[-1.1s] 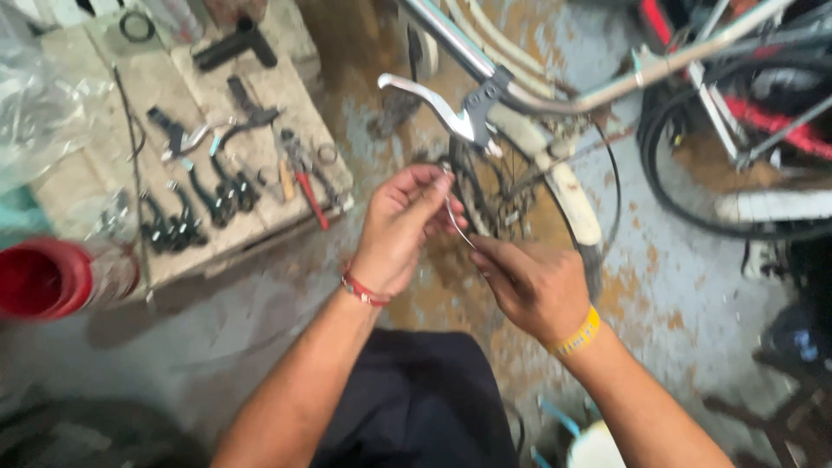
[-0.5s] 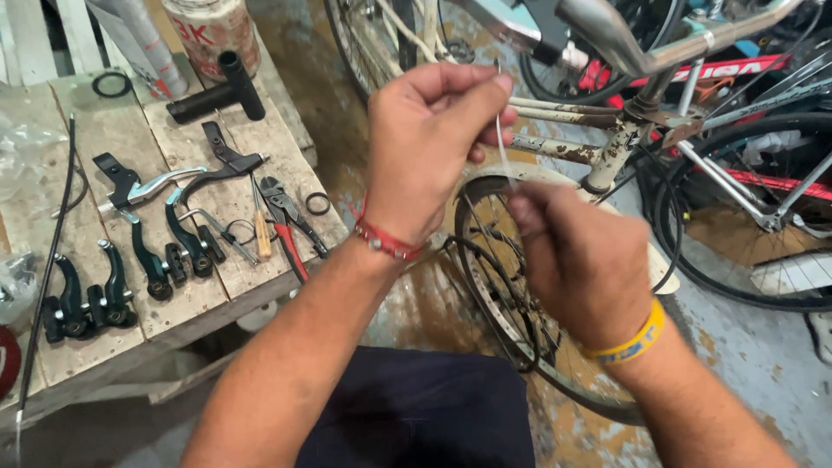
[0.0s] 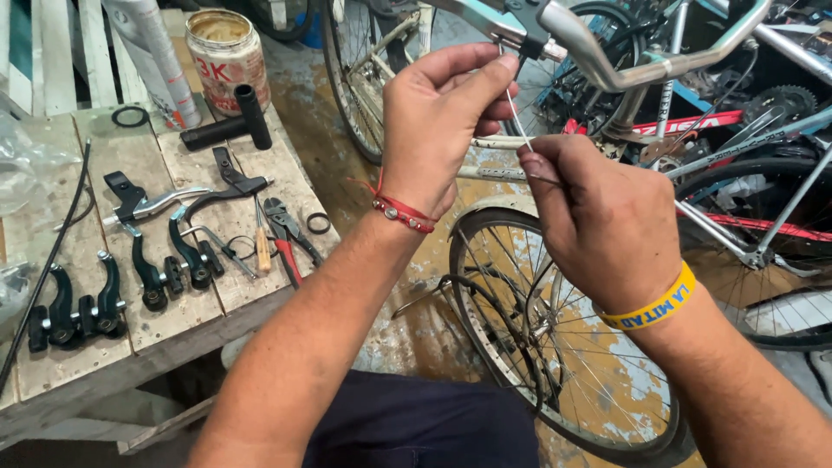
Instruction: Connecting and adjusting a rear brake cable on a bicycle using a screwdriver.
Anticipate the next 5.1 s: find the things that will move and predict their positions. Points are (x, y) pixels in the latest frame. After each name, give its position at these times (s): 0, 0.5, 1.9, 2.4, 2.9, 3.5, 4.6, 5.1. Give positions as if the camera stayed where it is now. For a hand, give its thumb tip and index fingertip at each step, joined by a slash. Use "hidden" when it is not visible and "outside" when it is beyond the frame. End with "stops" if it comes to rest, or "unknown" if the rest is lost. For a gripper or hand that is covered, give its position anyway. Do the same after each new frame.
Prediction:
thin steel brake cable: (517, 122) (518, 93) (563, 73) (563, 62) (568, 59) (557, 60) (568, 57) (574, 58)
left hand: (509, 62)/(505, 57) (483, 62)/(487, 41) (463, 60)/(482, 44) (486, 58)/(487, 44) (508, 96)/(507, 40) (498, 60)/(504, 32) (435, 2)/outside unknown
right hand: (533, 160)/(535, 153) (529, 131)/(540, 126) (606, 94)/(619, 112) (612, 89)/(609, 81) (600, 76)/(614, 92) (590, 79)/(617, 108) (592, 73)/(623, 98) (592, 67)/(608, 90)

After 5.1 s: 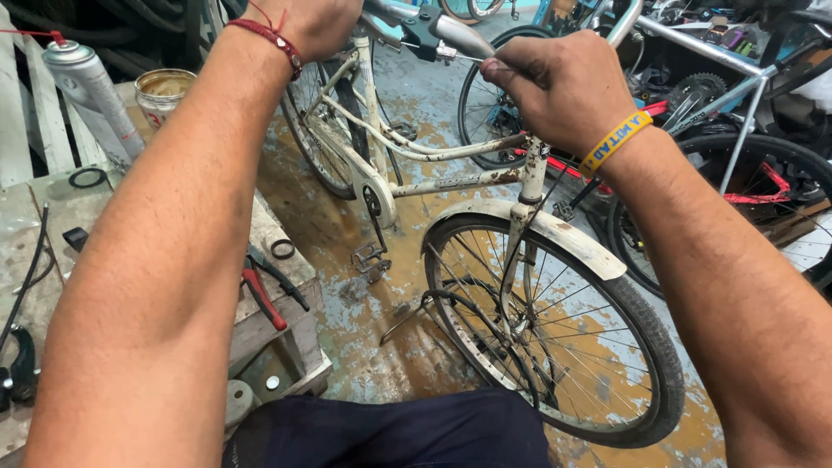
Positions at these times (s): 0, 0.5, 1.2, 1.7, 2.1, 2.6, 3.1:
thin steel brake cable: (471, 58) (475, 56) (453, 55) (452, 43) (452, 43) (460, 53) (501, 67)
right hand: (487, 63)/(507, 81) (491, 69)/(500, 59) (444, 57)/(464, 64) (447, 51)/(455, 62) (448, 55)/(453, 68) (459, 66)/(474, 60) (548, 92)/(546, 71)

